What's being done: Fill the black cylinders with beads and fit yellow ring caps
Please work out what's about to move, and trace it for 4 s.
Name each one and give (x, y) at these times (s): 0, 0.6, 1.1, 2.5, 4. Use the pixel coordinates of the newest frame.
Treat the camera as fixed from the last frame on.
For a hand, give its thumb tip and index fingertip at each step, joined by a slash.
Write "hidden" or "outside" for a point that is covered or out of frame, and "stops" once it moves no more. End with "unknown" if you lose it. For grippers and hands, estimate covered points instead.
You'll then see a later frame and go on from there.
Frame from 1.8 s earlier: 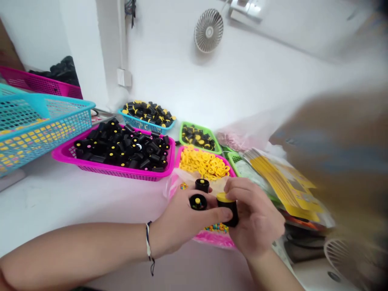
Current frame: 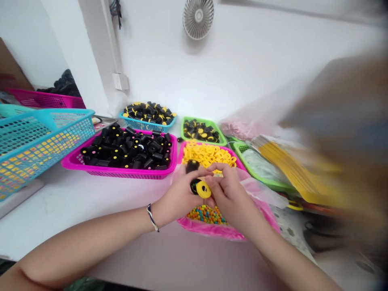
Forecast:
black cylinder with yellow peg: (196, 187) (198, 189) (197, 189) (208, 202) (207, 203)
yellow ring cap: (204, 189) (203, 187) (200, 180) (203, 190) (205, 189)
left hand: (214, 202)/(212, 175) (223, 200)/(220, 184) (204, 170)/(211, 175) (205, 178)/(223, 175) (203, 173)/(221, 191)
right hand: (209, 175)/(208, 174) (209, 181)/(208, 178) (202, 202)/(202, 176) (217, 206)/(201, 189) (216, 207)/(208, 185)

